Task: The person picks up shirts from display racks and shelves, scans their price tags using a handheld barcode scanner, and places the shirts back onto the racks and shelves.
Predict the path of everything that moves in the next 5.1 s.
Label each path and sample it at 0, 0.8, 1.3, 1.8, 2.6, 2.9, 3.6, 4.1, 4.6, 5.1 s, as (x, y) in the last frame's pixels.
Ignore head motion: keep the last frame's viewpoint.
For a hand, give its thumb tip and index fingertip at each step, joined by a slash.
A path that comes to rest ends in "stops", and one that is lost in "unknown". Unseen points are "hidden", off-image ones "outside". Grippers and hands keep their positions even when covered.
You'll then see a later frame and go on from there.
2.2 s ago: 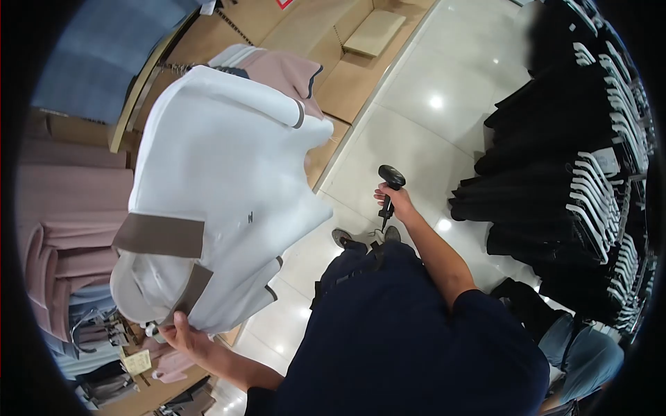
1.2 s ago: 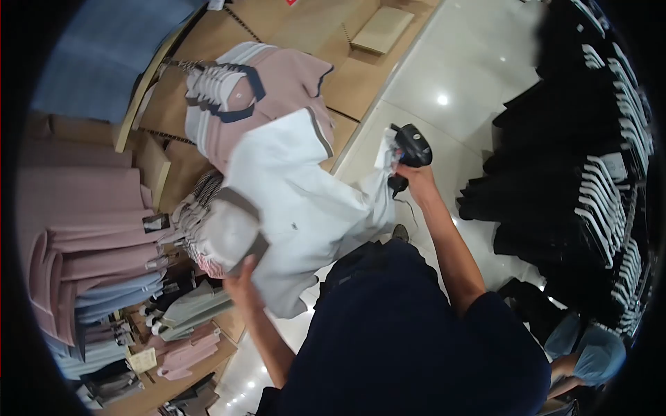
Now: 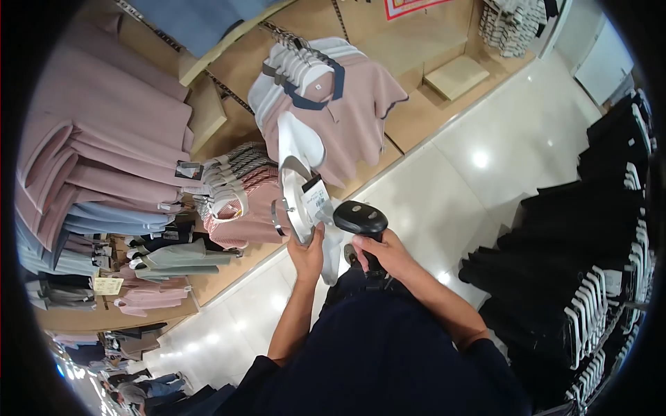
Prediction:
black handheld barcode scanner: (361, 224) (391, 197) (372, 161) (380, 150) (388, 164) (390, 170) (441, 170) (433, 179) (415, 190) (424, 193)
white polo shirt with brown collar: (307, 192) (263, 204) (259, 132) (276, 79) hidden hidden hidden hidden hidden hidden
white polo shirt with brown collar: hidden hidden hidden hidden hidden hidden (288, 221) (286, 231) (259, 236) (277, 231)
left hand: (320, 225)/(314, 221) (243, 183)/(230, 173) (260, 110)/(257, 99) (276, 65)/(274, 56) (282, 54)/(282, 48) (275, 99)/(280, 99) (273, 220)/(265, 217) (226, 319)/(208, 309) (162, 365)/(139, 342) (180, 328)/(178, 322)
right hand: (356, 238)/(358, 246) (382, 211)/(385, 212) (359, 171)/(363, 174) (366, 157)/(370, 161) (373, 168)/(381, 171) (375, 174)/(383, 177) (433, 183)/(436, 186) (425, 189)/(426, 189) (412, 182)/(405, 189) (415, 196)/(411, 198)

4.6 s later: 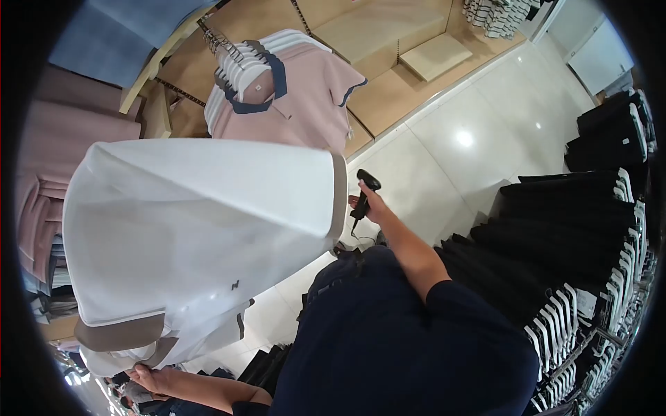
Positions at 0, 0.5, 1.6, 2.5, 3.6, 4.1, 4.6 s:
black handheld barcode scanner: (366, 189) (375, 192) (354, 209) (280, 188) (284, 171) (334, 152) (350, 139)
white polo shirt with brown collar: (203, 250) (213, 248) (321, 193) (239, 200) (239, 237) (213, 202) (220, 152)
left hand: (136, 367)/(119, 349) (145, 337)/(144, 330) (315, 229)/(308, 208) (231, 209)/(234, 187) (230, 245)/(223, 238) (200, 188)/(192, 189) (196, 120)/(190, 116)
right hand: (362, 181)/(357, 187) (366, 197)/(362, 197) (339, 223)/(338, 210) (264, 210)/(270, 187) (282, 184)/(288, 189) (331, 165)/(338, 170) (339, 146)/(344, 154)

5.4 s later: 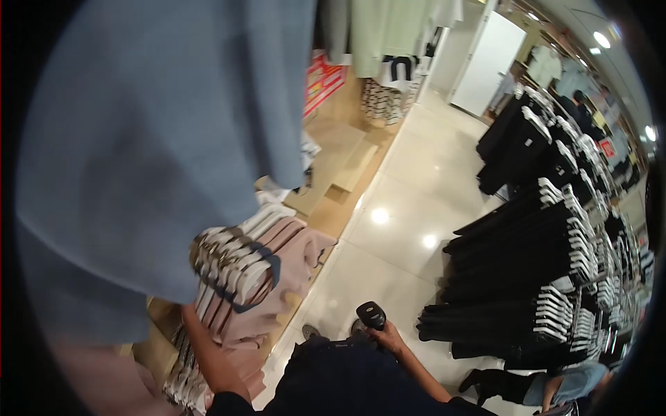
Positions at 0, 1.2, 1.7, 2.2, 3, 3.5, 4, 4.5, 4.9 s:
black handheld barcode scanner: (371, 316) (400, 309) (429, 314) (457, 271) (477, 224) (476, 177) (472, 143) (464, 132) (472, 133)
left hand: (189, 271)/(183, 266) (181, 257)/(174, 250) (229, 356)/(227, 358) (354, 335)/(354, 336) (373, 206)/(373, 209) (404, 148)/(403, 150) (402, 152)/(403, 155) (425, 85)/(423, 86) (431, 52)/(431, 50)
right hand: (364, 328)/(367, 324) (392, 319)/(393, 320) (422, 315)/(424, 318) (450, 276)/(452, 276) (471, 226)/(473, 228) (461, 224)/(462, 228) (469, 144)/(470, 146) (463, 133)/(465, 135) (470, 135)/(471, 136)

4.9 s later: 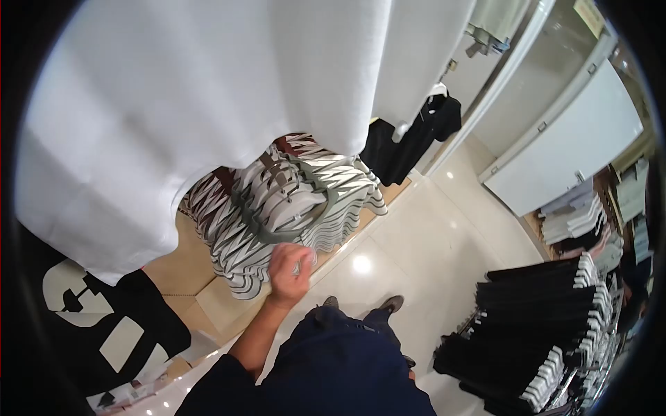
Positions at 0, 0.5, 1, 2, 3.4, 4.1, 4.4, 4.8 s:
black handheld barcode scanner: (409, 363) (444, 282) (445, 257) (442, 225) (337, 350) (359, 277) (379, 298) (380, 285)
green and white striped polo shirt: (310, 227) (309, 229) (327, 228) (302, 299) (319, 298) (342, 308) (319, 284) (323, 322)
left hand: (309, 255)/(306, 250) (290, 249)/(272, 247) (323, 262)/(312, 258) outside/(239, 411) (334, 357)/(321, 338) (362, 317)/(343, 307) (349, 315)/(330, 306) (341, 334)/(317, 332)
right hand: (398, 369)/(399, 370) (437, 287)/(441, 288) (442, 263)/(445, 264) (432, 230)/(433, 226) (356, 372)/(330, 359) (369, 302)/(359, 287) (393, 314)/(387, 307) (390, 301)/(389, 298)

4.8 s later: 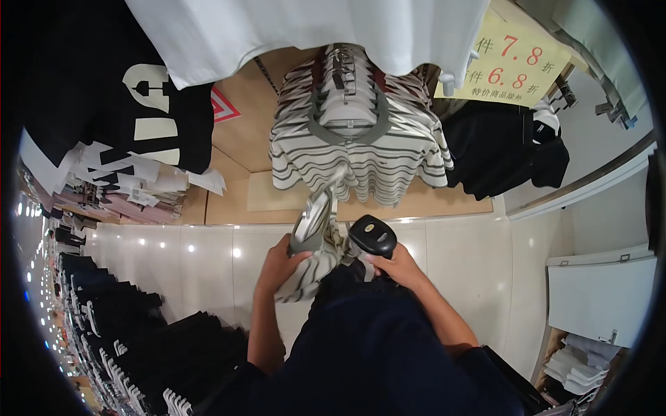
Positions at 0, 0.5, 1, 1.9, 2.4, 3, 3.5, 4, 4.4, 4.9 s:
black handheld barcode scanner: (371, 238) (391, 238) (388, 228) (370, 216) (372, 217) (364, 256) (365, 247) (413, 249) (408, 254) (419, 240)
green and white striped polo shirt: (315, 244) (340, 208) (366, 168) (363, 162) stops
green and white striped polo shirt: (356, 158) (356, 158) (356, 158) (356, 158) (341, 137) (254, 262) (252, 280) (296, 228) (278, 231) (270, 240)
left hand: (311, 253)/(296, 237) (330, 200)/(321, 183) (335, 146)/(331, 131) (311, 126)/(317, 108) (317, 148)/(327, 137) (241, 268)/(238, 272) (207, 325)/(201, 321) (179, 332)/(171, 309) (164, 330)/(153, 302) (158, 292)/(156, 284)
right hand: (366, 257)/(369, 257) (382, 252)/(388, 253) (371, 235)/(376, 241) (353, 222)/(360, 228) (358, 226)/(364, 231) (360, 273)/(364, 267) (357, 260)/(358, 259) (404, 249)/(402, 251) (400, 251)/(397, 253) (408, 245)/(406, 241)

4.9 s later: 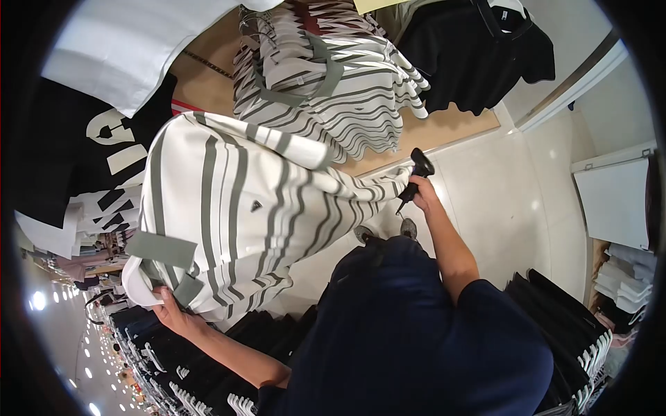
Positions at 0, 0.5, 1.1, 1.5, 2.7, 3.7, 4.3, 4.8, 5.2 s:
black handheld barcode scanner: (419, 170) (438, 173) (438, 162) (311, 275) (324, 251) (341, 186) (245, 123) (252, 140) (256, 140)
green and white striped polo shirt: (338, 104) (338, 104) (338, 104) (338, 104) (338, 104) (338, 104) (356, 96) (358, 96) (366, 101)
green and white striped polo shirt: (255, 213) (294, 206) (322, 199) (333, 195) (258, 211) (273, 218) (223, 182) (258, 126) (264, 85)
left hand: (162, 292)/(160, 286) (202, 254)/(200, 254) (264, 231)/(261, 224) (302, 223)/(316, 210) (276, 231)/(262, 221) (248, 220)/(245, 223) (224, 172)/(221, 173) (260, 115)/(262, 110) (259, 75)/(265, 69)
right hand: (409, 178)/(406, 174) (430, 183)/(426, 174) (418, 181)/(416, 172) (329, 269)/(314, 259) (335, 272)/(331, 254) (339, 206)/(342, 197) (257, 135)/(253, 112) (261, 155)/(260, 131) (266, 157)/(265, 130)

